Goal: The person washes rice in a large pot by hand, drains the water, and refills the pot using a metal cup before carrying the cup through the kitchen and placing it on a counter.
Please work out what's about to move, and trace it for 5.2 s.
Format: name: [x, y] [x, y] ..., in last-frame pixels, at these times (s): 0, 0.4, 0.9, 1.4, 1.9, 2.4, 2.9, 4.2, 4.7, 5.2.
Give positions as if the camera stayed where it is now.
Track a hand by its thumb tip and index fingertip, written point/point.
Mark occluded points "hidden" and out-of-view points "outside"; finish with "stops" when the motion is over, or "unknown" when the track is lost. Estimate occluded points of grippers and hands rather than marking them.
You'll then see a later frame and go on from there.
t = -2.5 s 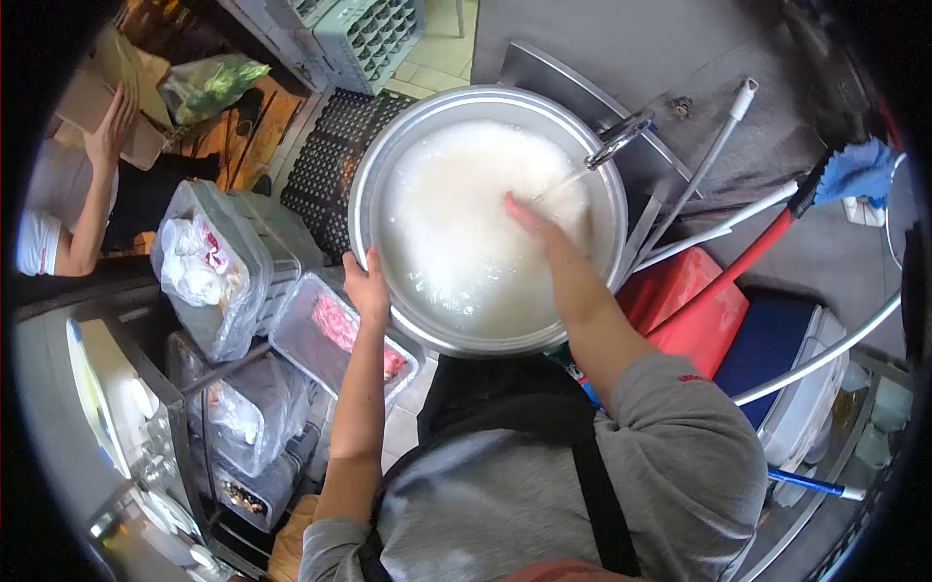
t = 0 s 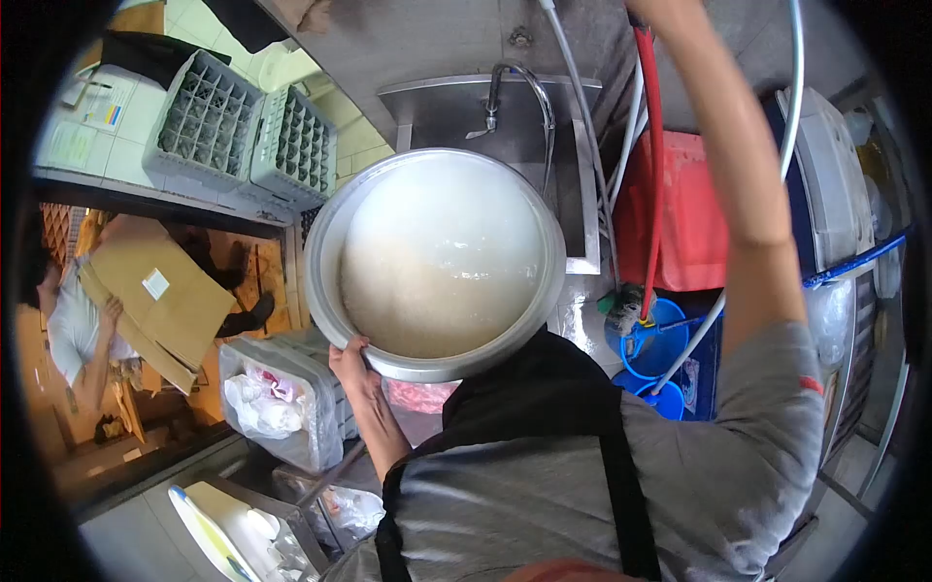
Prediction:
large aluminum rice pot: [435, 265] [440, 262] [444, 258] [450, 256] [453, 253] [454, 251] [456, 249] [464, 245] stops
stainless steel cup: hidden [591, 161] [566, 162] [560, 163] [552, 158] stops
left hand: [361, 338]/[351, 333] [364, 338]/[354, 335] [366, 333]/[356, 330] [365, 327]/[355, 320] [366, 321]/[355, 315] [367, 318]/[356, 312] [369, 312]/[359, 310] [373, 294]/[367, 294] [372, 292]/[365, 291] [376, 282]/[369, 285]
right hand: outside [594, 166]/[628, 161] [577, 174]/[587, 178] [570, 174]/[584, 176] [566, 170]/[580, 169] [563, 168]/[578, 167] [561, 167]/[575, 165] stops

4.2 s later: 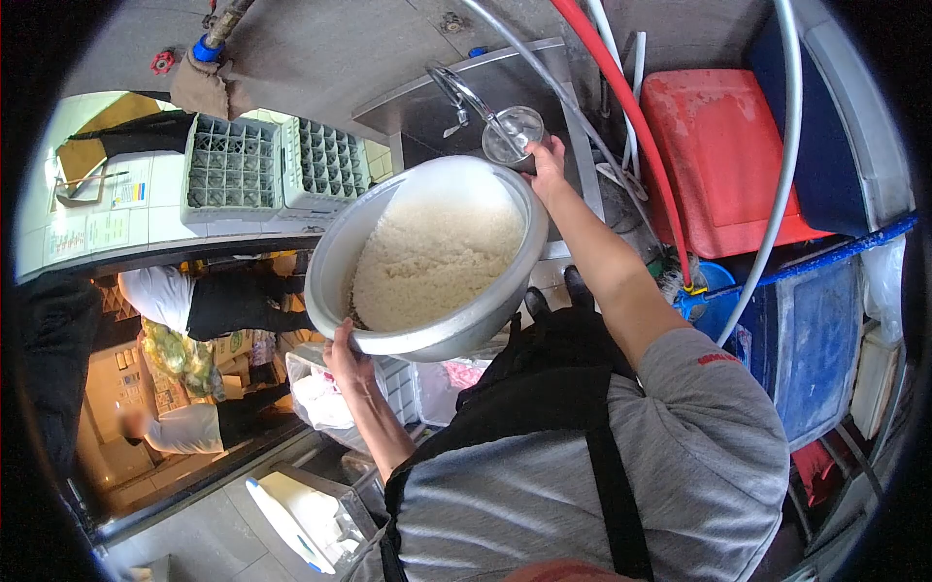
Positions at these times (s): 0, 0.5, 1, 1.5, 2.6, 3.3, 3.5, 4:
large aluminum rice pot: [427, 259] [426, 257] [424, 256] [423, 257] [431, 248] [414, 238] [411, 240] [419, 234]
stainless steel cup: [514, 138] [515, 140] [516, 138] [518, 138] [546, 159] [434, 111] [355, 128] [538, 122]
left hand: [345, 321]/[346, 319] [345, 320]/[344, 318] [343, 313]/[342, 314] [345, 320]/[345, 318] [360, 320]/[363, 317] [356, 300]/[356, 298] [356, 301]/[355, 295] [363, 311]/[368, 310]
right hand: [526, 148]/[550, 138] [527, 148]/[549, 139] [528, 147]/[549, 139] [530, 147]/[549, 140] [559, 181]/[569, 166] [453, 130]/[462, 70] [403, 152]/[348, 117] [543, 134]/[586, 107]

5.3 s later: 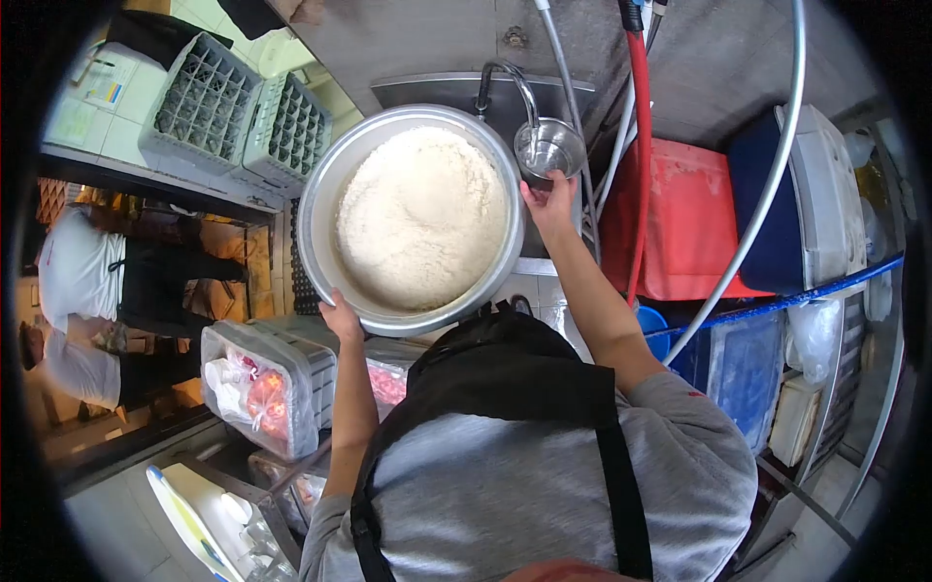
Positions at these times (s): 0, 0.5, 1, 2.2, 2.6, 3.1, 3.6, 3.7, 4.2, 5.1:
stainless steel cup: [549, 153] [550, 163] [550, 165] [550, 163] [549, 164] [553, 171] [527, 119] [510, 105] [587, 135] [550, 155]
right hand: [549, 172]/[566, 172] [554, 182]/[566, 178] [554, 182]/[567, 177] [554, 183]/[562, 178] [555, 183]/[561, 178] [564, 188]/[566, 184] [533, 152]/[570, 106] [520, 146]/[534, 95] [585, 152]/[629, 134] [554, 168]/[571, 168]

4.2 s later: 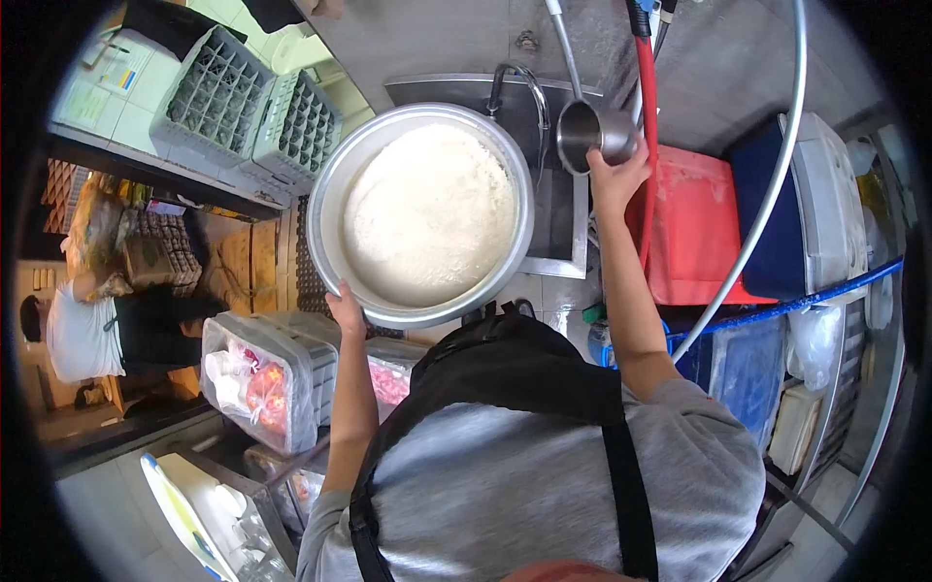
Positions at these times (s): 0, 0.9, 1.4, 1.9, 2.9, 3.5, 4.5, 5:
stainless steel cup: [596, 135] [559, 155] [558, 156] [557, 157] [557, 155] [557, 159] [565, 166] [508, 103]
right hand: [594, 151]/[636, 136] [563, 168]/[579, 169] [562, 168]/[578, 169] [561, 170]/[577, 170] [562, 173]/[574, 167] [562, 175]/[572, 170] [581, 177]/[587, 171] [522, 146]/[528, 95]

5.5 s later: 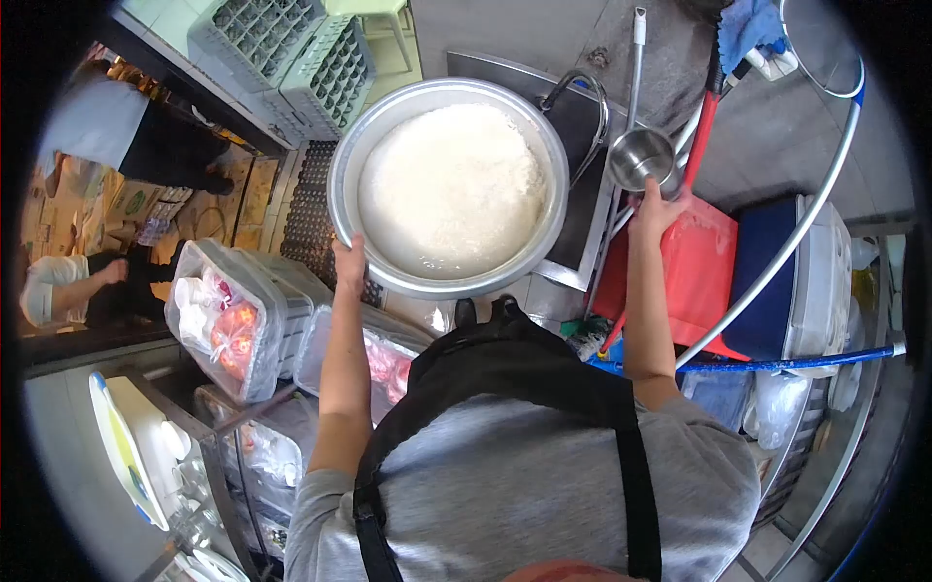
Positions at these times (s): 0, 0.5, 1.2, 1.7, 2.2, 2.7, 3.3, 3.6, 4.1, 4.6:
stainless steel cup: [644, 162] [605, 165] [605, 167] [605, 169] [606, 170] [605, 171] [604, 170] [604, 171] [603, 171] [586, 167]
left hand: [359, 235]/[348, 239] [376, 252]/[366, 257] [374, 254]/[361, 258] stops
right hand: [647, 177]/[675, 178] [611, 178]/[617, 179] [610, 183]/[617, 182] [609, 185]/[617, 183] [609, 186]/[615, 185] [608, 185]/[615, 184] [608, 186]/[613, 186] [608, 186]/[612, 186] [608, 188]/[611, 186] [598, 186]/[622, 174]

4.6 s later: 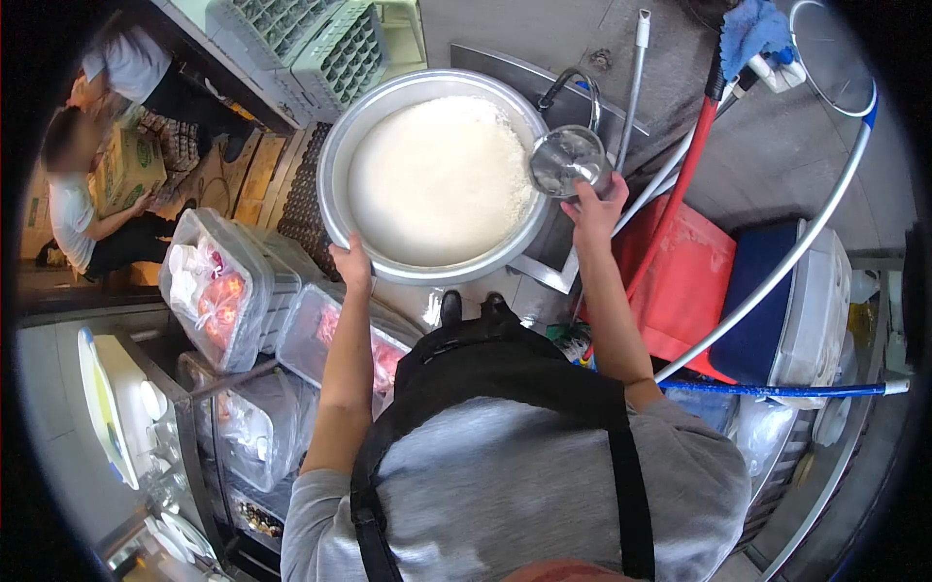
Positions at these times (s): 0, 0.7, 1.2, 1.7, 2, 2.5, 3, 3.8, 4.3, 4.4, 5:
stainless steel cup: [569, 163] [632, 147] [592, 163] [592, 164] stops
right hand: [579, 183]/[608, 174] [635, 164]/[666, 161] [600, 175]/[596, 173] [598, 178]/[596, 177] [597, 179]/[596, 178] [595, 179]/[594, 179] [593, 183]/[595, 182] stops

